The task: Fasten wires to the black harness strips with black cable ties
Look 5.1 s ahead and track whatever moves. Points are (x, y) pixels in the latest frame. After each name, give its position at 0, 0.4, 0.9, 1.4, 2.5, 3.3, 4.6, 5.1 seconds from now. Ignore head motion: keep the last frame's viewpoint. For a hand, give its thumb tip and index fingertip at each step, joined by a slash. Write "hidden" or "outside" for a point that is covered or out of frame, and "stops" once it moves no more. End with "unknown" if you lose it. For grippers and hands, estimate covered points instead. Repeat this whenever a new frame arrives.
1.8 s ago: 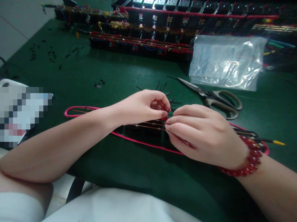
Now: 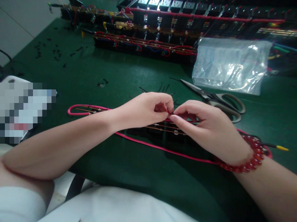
right hand: (172, 116)/(174, 121) (172, 116)/(174, 120) (173, 116)/(174, 119) (172, 116)/(174, 118) (172, 115)/(174, 115) (176, 111)/(173, 116) (179, 110)/(174, 115) (181, 109)/(178, 114)

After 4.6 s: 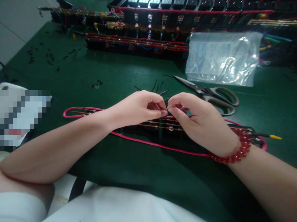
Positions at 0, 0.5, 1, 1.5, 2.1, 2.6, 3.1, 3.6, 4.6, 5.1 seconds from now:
black cable tie: (167, 110) (167, 109) (168, 109) (167, 109) (164, 108) (161, 106) (160, 106) (159, 104) stops
black harness strip with red wire: (163, 126) (163, 126) (163, 126) (163, 127) (163, 126) (160, 124) (158, 123) stops
left hand: (166, 114)/(165, 116) (162, 114)/(163, 117) (163, 115)/(163, 118) (163, 115)/(163, 118) (164, 106)/(163, 110) (162, 104)/(161, 107) (157, 106)/(159, 107) (156, 104)/(157, 105) (156, 104)/(156, 105) (157, 105)/(159, 104)
right hand: (173, 106)/(167, 111) (174, 105)/(171, 110) (175, 103)/(174, 109) (173, 103)/(173, 108) (171, 117)/(168, 120) (161, 127)/(164, 119) (158, 127)/(159, 117) stops

